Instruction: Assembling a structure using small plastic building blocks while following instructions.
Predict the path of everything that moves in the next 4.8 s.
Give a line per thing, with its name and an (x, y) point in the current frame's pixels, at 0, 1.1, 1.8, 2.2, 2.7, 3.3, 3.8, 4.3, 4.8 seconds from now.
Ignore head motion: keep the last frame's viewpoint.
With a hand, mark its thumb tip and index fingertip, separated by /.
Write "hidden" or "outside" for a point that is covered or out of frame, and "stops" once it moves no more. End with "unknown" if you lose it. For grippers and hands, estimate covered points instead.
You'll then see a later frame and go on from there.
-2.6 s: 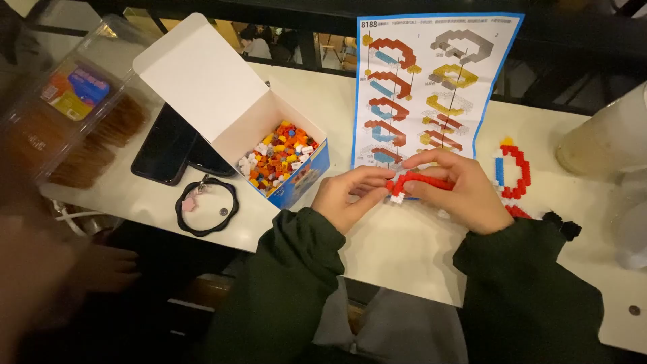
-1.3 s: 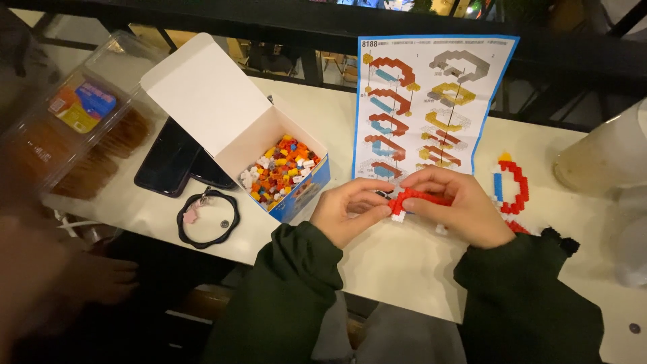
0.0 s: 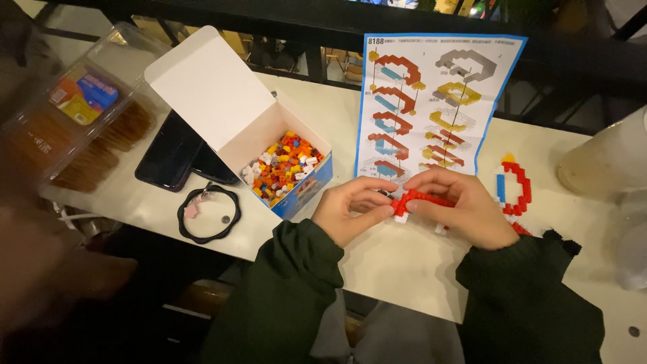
right hand: (408, 211)/(402, 189) (399, 216)/(396, 194) (407, 213)/(403, 182) (408, 212)/(404, 188) (397, 215)/(394, 202) (399, 221)/(394, 211) (397, 212)/(395, 207) (402, 211)/(396, 209) (404, 212)/(395, 212)

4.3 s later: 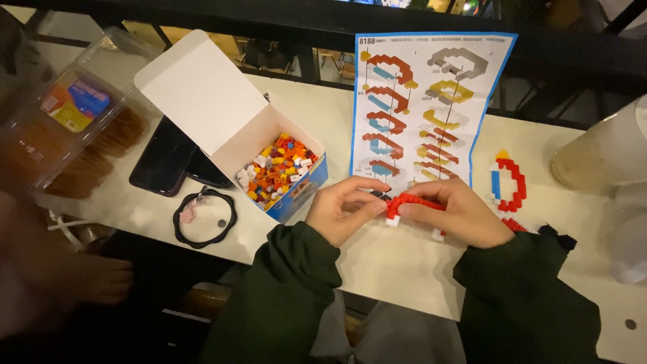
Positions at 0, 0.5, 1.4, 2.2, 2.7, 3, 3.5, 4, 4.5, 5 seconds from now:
red and white block arch: (413, 202) (415, 203) (414, 203) (414, 205) (415, 206) (412, 204) (401, 196) (400, 191) (399, 194) (404, 184)
left hand: (383, 205)/(387, 188) (383, 208)/(387, 190) (386, 210)/(387, 190) (386, 211)/(387, 189) (388, 214)/(391, 193) (392, 215)/(388, 187) (374, 200)/(366, 184) (388, 203)/(383, 193) (388, 204)/(387, 204) (387, 208)/(374, 164)
right hand: (397, 211)/(391, 208) (399, 212)/(391, 211) (395, 215)/(390, 213) (396, 217)/(392, 217) (395, 218)/(392, 216) (395, 214)/(394, 210) (407, 204)/(400, 195) (410, 203)/(402, 190) (410, 204)/(403, 191) (415, 186)/(413, 167)

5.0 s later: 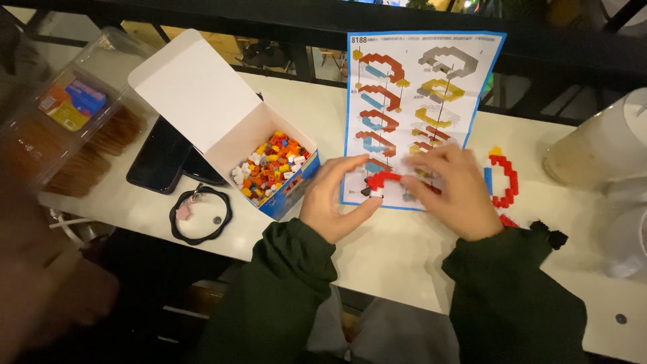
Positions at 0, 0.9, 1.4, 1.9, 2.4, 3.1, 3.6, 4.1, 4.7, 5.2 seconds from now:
red and white block arch: (396, 179) (399, 179) (404, 179) (404, 179) (404, 179) (404, 179) (404, 179) (404, 176) (402, 166) (402, 168)
left hand: (380, 202)/(366, 159) (400, 257)/(387, 179) (378, 219)/(377, 177) (385, 222)/(383, 183) (386, 230)/(380, 192) (385, 229)/(382, 189) (383, 218)/(377, 181) (374, 207)/(374, 177) (376, 209)/(376, 181) (384, 217)/(384, 180)
right hand: (407, 181)/(406, 162) (393, 243)/(406, 192) (437, 207)/(439, 175) (442, 206)/(434, 185) (432, 212)/(424, 201) (525, 246)/(518, 216) (451, 197)/(448, 178) (423, 199)/(426, 175) (428, 185)/(427, 169) (432, 191)/(430, 180)

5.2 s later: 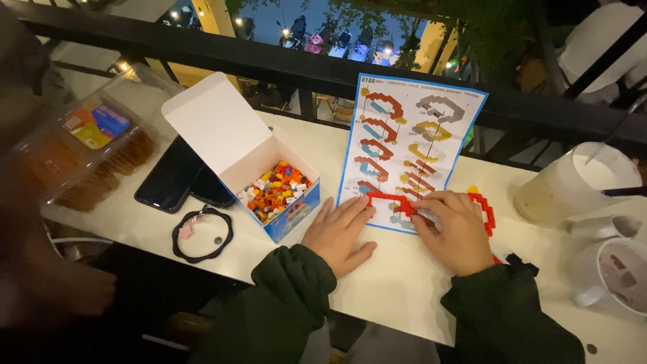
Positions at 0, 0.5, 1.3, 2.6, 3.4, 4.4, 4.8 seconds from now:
red and white block arch: (391, 199) (391, 202) (390, 198) (390, 205) (392, 201) (391, 215) (392, 215)
left hand: (374, 243)/(375, 210) (388, 238)/(381, 210) (390, 218)/(390, 213) (358, 219)/(359, 204) (358, 212)/(362, 200) (360, 228)/(360, 218) (362, 228)/(361, 218)
right hand: (417, 221)/(416, 212) (416, 225)/(414, 212) (411, 226)/(408, 217) (418, 225)/(419, 213) (424, 221)/(424, 211) (418, 239)/(421, 226) (421, 240)/(420, 225)

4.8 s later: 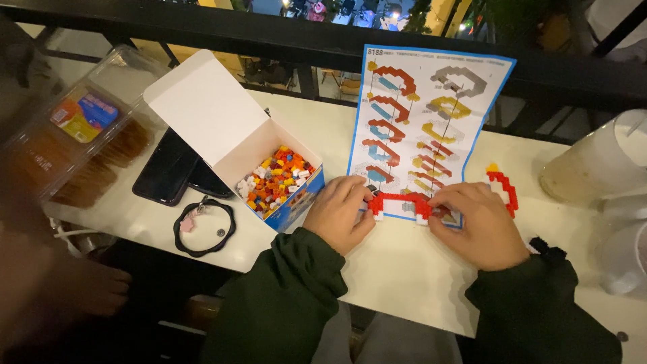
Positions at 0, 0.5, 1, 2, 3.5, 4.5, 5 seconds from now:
left hand: (368, 213)/(368, 202) (370, 210)/(370, 196) (367, 201)/(369, 188) (366, 207)/(368, 184) (360, 204)/(370, 172) (389, 297)/(361, 194) (390, 286)/(384, 199)
right hand: (433, 224)/(431, 208) (435, 215)/(435, 201) (432, 215)/(433, 200) (430, 208)/(431, 197) (441, 204)/(439, 191) (409, 278)/(466, 198) (477, 259)/(522, 224)

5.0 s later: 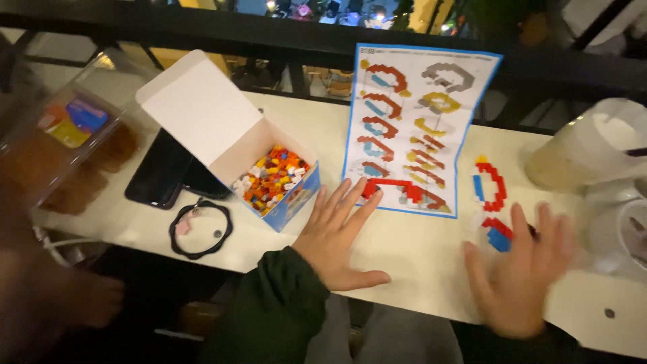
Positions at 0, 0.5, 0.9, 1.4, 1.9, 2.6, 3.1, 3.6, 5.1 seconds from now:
open blue and white box of blocks: (271, 177) (271, 177) (271, 177) (271, 177) (267, 190) (271, 192) (272, 194) (273, 193) (278, 196)
left hand: (390, 279)/(380, 193) (388, 270)/(379, 204) (386, 264)/(376, 206) (318, 239)/(286, 241) (215, 201)/(180, 179) (224, 211)/(218, 175) (237, 218)/(215, 175) (250, 224)/(217, 180) (256, 229)/(222, 181)
right hand: (472, 249)/(514, 212) (494, 264)/(508, 233) (500, 262)/(507, 229) (409, 219)/(416, 183) (319, 159)/(319, 149) (379, 199)/(379, 172) (419, 211)/(418, 177) (420, 214)/(418, 184) (449, 210)/(439, 178)

